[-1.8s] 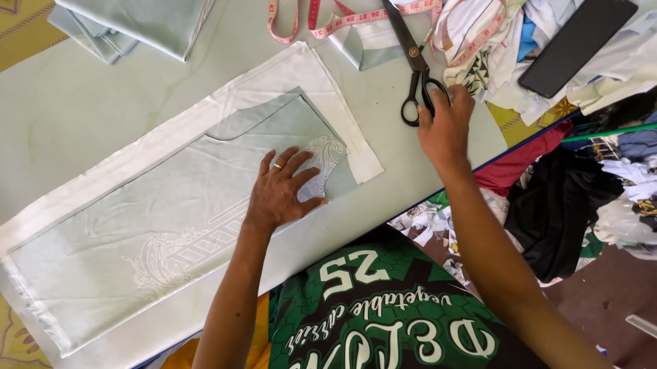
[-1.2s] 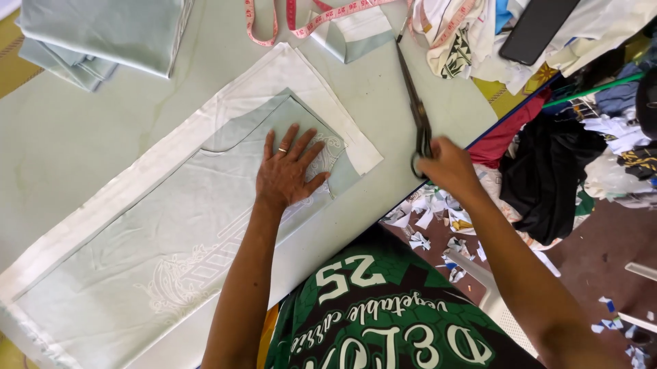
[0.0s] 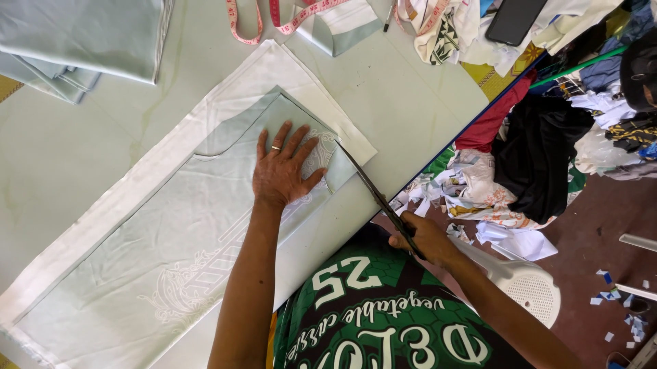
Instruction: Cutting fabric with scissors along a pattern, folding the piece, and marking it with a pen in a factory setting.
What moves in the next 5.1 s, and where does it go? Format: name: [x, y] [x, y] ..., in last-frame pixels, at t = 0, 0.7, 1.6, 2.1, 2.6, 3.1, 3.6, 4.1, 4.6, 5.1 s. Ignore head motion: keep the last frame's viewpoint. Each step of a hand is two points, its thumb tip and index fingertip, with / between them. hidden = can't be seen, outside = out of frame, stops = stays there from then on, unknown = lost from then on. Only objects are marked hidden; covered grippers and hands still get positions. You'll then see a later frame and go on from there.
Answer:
large black tailor's scissors: [381, 199] [381, 202] [356, 197] [353, 199] [376, 198] [374, 169] [375, 164] [359, 153] [345, 145] [328, 129]
left hand: [324, 171]/[317, 139] [323, 169]/[317, 139] [321, 170]/[317, 140] [322, 170]/[316, 141] [323, 170]/[316, 139] [308, 135]/[294, 123] stops
right hand: [386, 237]/[399, 232] [384, 237]/[401, 243] [347, 231]/[361, 244] [343, 231]/[354, 248] [385, 228]/[398, 241] [389, 195]/[401, 203] [393, 192]/[411, 200] [374, 182]/[394, 186] [355, 172]/[374, 176] [335, 160]/[359, 163]

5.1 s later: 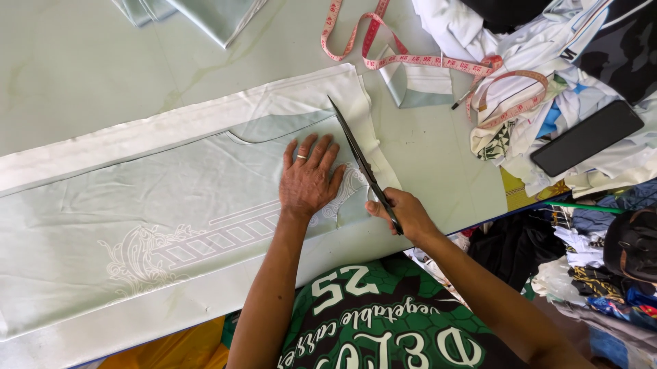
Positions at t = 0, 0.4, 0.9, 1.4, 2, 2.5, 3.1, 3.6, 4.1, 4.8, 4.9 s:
large black tailor's scissors: [368, 170] [372, 170] [416, 121] [385, 104] [384, 103] [366, 109] [346, 122] [328, 131] [313, 136] [303, 144] [304, 147]
left hand: [343, 165]/[337, 146] [344, 165]/[336, 146] [338, 208]/[333, 194] [337, 202]/[331, 191] [337, 201]/[330, 191] [336, 201]/[330, 191] [266, 177]/[246, 159] [251, 170]/[228, 148] [247, 170]/[217, 147] stops
right hand: [361, 202]/[379, 213] [373, 200]/[387, 212] [457, 144]/[470, 136] [433, 107]/[442, 88] [429, 111]/[443, 86] [411, 120]/[418, 95] [386, 132]/[386, 114] [367, 147]/[373, 127] [349, 159]/[357, 133] [329, 172]/[349, 146] [329, 178]/[351, 155]

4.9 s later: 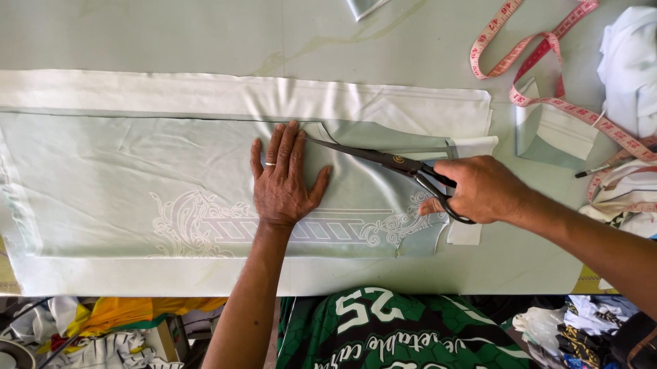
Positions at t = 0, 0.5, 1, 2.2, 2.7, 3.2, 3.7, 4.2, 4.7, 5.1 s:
large black tailor's scissors: [398, 162] [390, 177] [371, 173] [345, 184] [338, 169] [497, 270] outside [557, 294] [470, 203] [462, 180]
pale blue patterned fabric panel: [226, 181] [226, 181] [226, 181] [226, 181] [226, 181] [208, 170] [233, 167] [259, 177] [245, 175] [249, 183]
angular white and blue fabric offcut: [455, 125] [455, 125] [455, 125] [455, 125] [455, 125] [474, 197] hidden hidden hidden hidden
left hand: [329, 166]/[304, 131] [329, 167]/[302, 134] [329, 165]/[301, 134] [326, 165]/[300, 134] [327, 170]/[302, 137] [389, 186]/[396, 171] [426, 167]/[438, 158] [420, 185]/[428, 174] [251, 147]/[258, 136] [256, 169]/[257, 165]
right hand: [418, 210]/[447, 190] [406, 221]/[426, 218] [370, 228]/[401, 216] [333, 228]/[363, 236] [323, 211]/[355, 220] [472, 315]/[492, 323] outside [530, 342]/[541, 333] [498, 260]/[517, 247] [495, 232]/[517, 209]

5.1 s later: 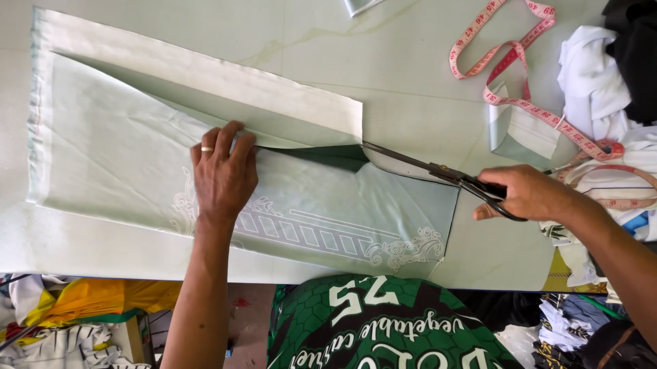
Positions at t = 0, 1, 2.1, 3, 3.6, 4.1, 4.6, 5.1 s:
large black tailor's scissors: [442, 171] [419, 160] [395, 155] [332, 130] [308, 120] [286, 117] [258, 109] [227, 100]
left hand: [249, 144]/[251, 140] [261, 152]/[253, 137] [259, 151]/[251, 137] [262, 152]/[249, 132] [231, 140]/[228, 119] [128, 118]/[144, 115] [109, 96]/[91, 79] [100, 93]/[76, 75]
right hand: [473, 219]/[492, 199] [447, 208]/[473, 178] [424, 190]/[449, 174] [352, 178]/[387, 152] [331, 165]/[366, 143] [311, 162]/[342, 136] [277, 155]/[311, 134] [248, 144]/[283, 125]

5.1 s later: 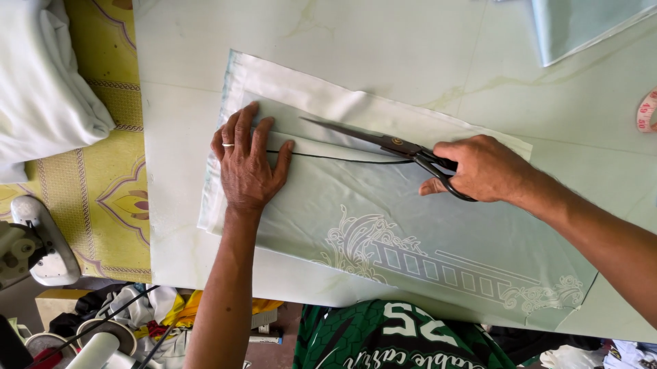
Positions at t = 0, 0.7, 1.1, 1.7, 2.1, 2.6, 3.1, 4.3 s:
large black tailor's scissors: [396, 145] [363, 135] [341, 125] [313, 115] [338, 118] [643, 355] outside [495, 322]
pale blue patterned fabric panel: [375, 212] [345, 204] [331, 202] [313, 202] [378, 239] [464, 280] [522, 353] [467, 253]
long white fabric offcut: [380, 110] [380, 110] [380, 110] [380, 110] [380, 105] [654, 252] [646, 316] [646, 316]
left hand: [293, 141]/[272, 122] [292, 141]/[264, 116] [292, 141]/[261, 115] [292, 141]/[258, 115] [293, 142]/[261, 116] [454, 270]/[455, 253] [466, 267]/[467, 266] [430, 194]/[426, 180]
right hand: [420, 193]/[454, 173] [381, 187]/[418, 164] [363, 175]/[399, 155] [332, 168]/[373, 145] [348, 174]/[387, 158] outside outside [485, 363]/[482, 363]

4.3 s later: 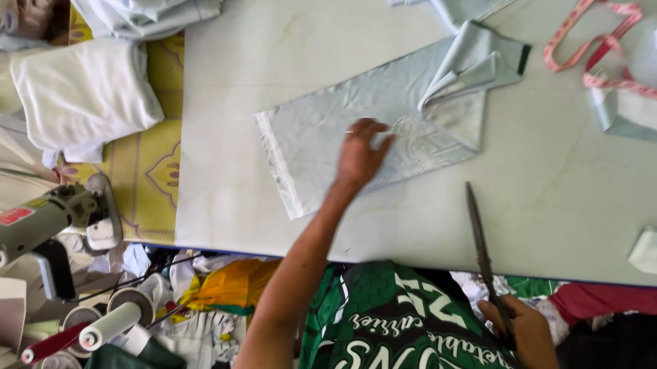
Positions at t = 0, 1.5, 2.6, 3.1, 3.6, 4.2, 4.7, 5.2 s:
large black tailor's scissors: [485, 264] [303, 239] [276, 194] [271, 178] [268, 166] [404, 195] [579, 213] [577, 196]
thin white fabric strip: hidden [267, 163] [262, 165] [260, 160] [261, 165] [270, 253] hidden hidden
left hand: [391, 137]/[386, 128] [286, 220]/[284, 225] [280, 224]/[279, 231] [280, 225]/[280, 230] [282, 227]/[281, 231] [268, 286]/[267, 274] [306, 205]/[297, 205] [296, 213]/[282, 204]
right hand: [481, 307]/[482, 313] [295, 274]/[308, 288] [271, 218]/[289, 238] [267, 198]/[286, 217] [269, 180]/[283, 203] [385, 234]/[405, 239] [549, 247]/[580, 234] [543, 219]/[569, 209]

